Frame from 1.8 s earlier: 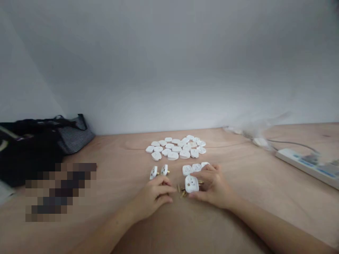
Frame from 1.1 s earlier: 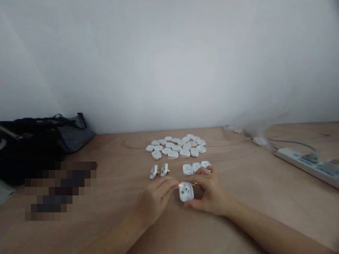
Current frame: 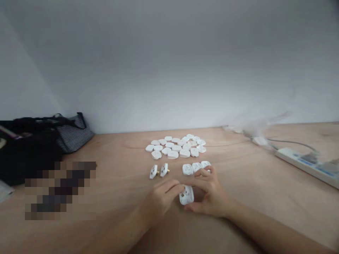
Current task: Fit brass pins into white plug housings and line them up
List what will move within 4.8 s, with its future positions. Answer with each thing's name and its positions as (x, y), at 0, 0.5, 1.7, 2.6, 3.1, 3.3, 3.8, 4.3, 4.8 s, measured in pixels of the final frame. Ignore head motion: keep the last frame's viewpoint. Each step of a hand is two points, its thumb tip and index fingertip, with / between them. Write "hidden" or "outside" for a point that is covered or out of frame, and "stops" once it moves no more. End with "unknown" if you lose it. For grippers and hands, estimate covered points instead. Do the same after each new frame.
white plug housing: (186, 195) (186, 197) (182, 188) (185, 192) (184, 191) (183, 191) (183, 190) (183, 188) (180, 168)
left hand: (182, 191)/(185, 191) (184, 188)/(183, 190) (183, 198)/(182, 178) (189, 206)/(184, 184) (189, 204)/(183, 183) (189, 204)/(182, 183) (189, 203)/(182, 182) (188, 201)/(182, 180) (164, 178)/(159, 160)
right hand: (185, 211)/(182, 186) (184, 214)/(181, 188) (194, 184)/(193, 186) (191, 186)/(186, 190) (192, 184)/(185, 187) (193, 184)/(184, 186) (192, 185)/(184, 186) (189, 197)/(186, 173) (181, 177)/(180, 166)

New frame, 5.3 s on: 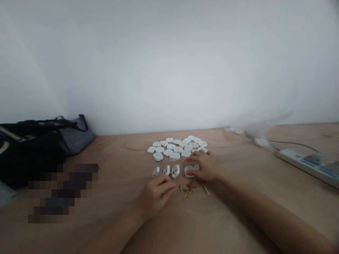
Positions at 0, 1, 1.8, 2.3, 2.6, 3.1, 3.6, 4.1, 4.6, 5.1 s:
white plug housing: (189, 171) (191, 186) (189, 193) (187, 192) (184, 191) (186, 193) (188, 197) (188, 199) (184, 190) (186, 193)
brass pin: hidden hidden hidden (201, 182) (201, 182) (198, 184) (187, 189) (186, 191) hidden hidden
left hand: (173, 186)/(178, 186) (176, 188)/(183, 187) (187, 193)/(182, 187) (187, 204)/(188, 181) (183, 201)/(185, 182) (186, 204)/(186, 185) (189, 209)/(187, 189) (189, 208)/(187, 190) (186, 200)/(184, 183) (187, 205)/(185, 184)
right hand: (185, 174)/(185, 163) (193, 197)/(191, 180) (188, 204)/(187, 184) (190, 208)/(192, 181) (205, 193)/(206, 189) (202, 183)/(197, 187) (191, 187)/(186, 190) (189, 187)/(187, 190) (198, 178)/(191, 173) (199, 182)/(197, 185)

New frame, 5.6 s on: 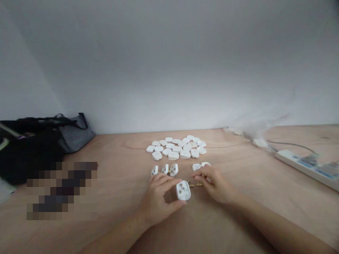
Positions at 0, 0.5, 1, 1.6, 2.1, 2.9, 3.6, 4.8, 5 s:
white plug housing: (183, 190) (183, 191) (183, 189) (185, 192) (185, 191) (184, 167) stops
white plug housing: (197, 167) (197, 167) (197, 167) (197, 167) (197, 167) (198, 170) (199, 171) (191, 191) (190, 192)
brass pin: (191, 180) (187, 187) (186, 187) (188, 189) hidden hidden hidden hidden hidden
left hand: (184, 203)/(183, 183) (186, 203)/(184, 184) (186, 201)/(183, 183) (187, 203)/(184, 185) (188, 203)/(185, 183) (181, 203)/(186, 190) (183, 192)/(188, 190) (186, 192)/(186, 182) (186, 192)/(189, 188)
right hand: (196, 177)/(191, 179) (197, 188)/(188, 193) (193, 196)/(183, 181) (191, 198)/(184, 190) (188, 207)/(184, 179) (185, 173)/(182, 161) (197, 178)/(194, 167) (187, 198)/(185, 184) (186, 201)/(184, 185)

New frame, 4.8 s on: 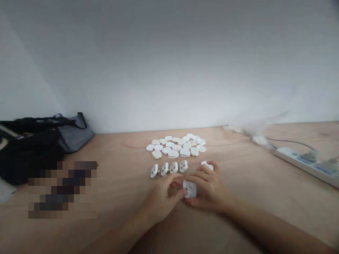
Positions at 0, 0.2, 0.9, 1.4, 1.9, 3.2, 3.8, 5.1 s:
white plug housing: (190, 189) (189, 191) (195, 177) (195, 178) (188, 191) (185, 186) (185, 185) (186, 188)
brass pin: (185, 190) (185, 191) (192, 176) (192, 178) hidden hidden hidden hidden
brass pin: hidden hidden (183, 192) (183, 191) (183, 185) hidden hidden hidden
brass pin: hidden hidden hidden hidden hidden (197, 184) (192, 184) (189, 189)
left hand: (186, 190)/(185, 180) (186, 191)/(188, 186) (183, 190)/(181, 190) (182, 195)/(184, 194) (182, 186)/(184, 184) (184, 198)/(184, 177) (186, 198)/(183, 177) (188, 202)/(183, 177)
right hand: (186, 196)/(184, 183) (185, 200)/(184, 183) (195, 185)/(193, 170) (195, 188)/(194, 172) (188, 203)/(184, 182) (199, 186)/(198, 177) (196, 182)/(194, 186) (187, 205)/(185, 181)

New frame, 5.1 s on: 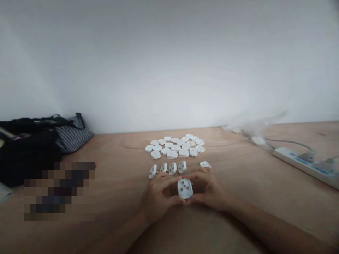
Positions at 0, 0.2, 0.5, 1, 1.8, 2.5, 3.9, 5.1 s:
white plug housing: (185, 188) (193, 168) (191, 164) stops
white plug housing: (205, 165) (205, 165) (205, 165) (205, 167) (194, 188) (188, 186) (187, 191) (185, 192)
left hand: (186, 203)/(181, 177) (184, 201)/(181, 182) (185, 202)/(192, 187) (183, 197)/(187, 188) (179, 189)/(183, 191) (182, 187)/(184, 189) (182, 186)/(181, 188) (187, 208)/(185, 183)
right hand: (186, 205)/(183, 181) (194, 177)/(192, 162) (192, 169)/(190, 158) (205, 173)/(201, 162) (196, 200)/(194, 184) (188, 197)/(187, 181) (186, 205)/(184, 185) (186, 212)/(184, 181)

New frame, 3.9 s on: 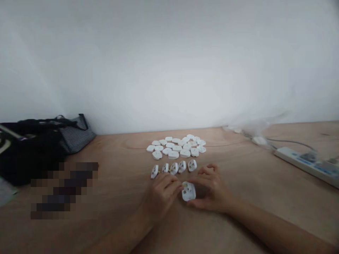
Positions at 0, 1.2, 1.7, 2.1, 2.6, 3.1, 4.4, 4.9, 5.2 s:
white plug housing: (189, 191) (187, 192) (181, 182) (184, 187) (186, 190) (188, 188) (200, 163) stops
brass pin: hidden hidden (187, 194) (193, 181) (190, 188) (191, 188) hidden hidden hidden
left hand: (183, 186)/(183, 188) (188, 207)/(186, 183) (182, 191)/(179, 175) (185, 197)/(184, 180) (190, 200)/(186, 183) (191, 203)/(186, 181) (183, 216)/(191, 190) (181, 210)/(185, 191) (157, 176)/(158, 160)
right hand: (188, 204)/(186, 185) (188, 211)/(185, 181) (190, 196)/(189, 194) (196, 180)/(194, 183) (196, 188)/(189, 191) (194, 211)/(187, 173) (200, 201)/(191, 179) (198, 213)/(186, 187) (197, 200)/(190, 194)

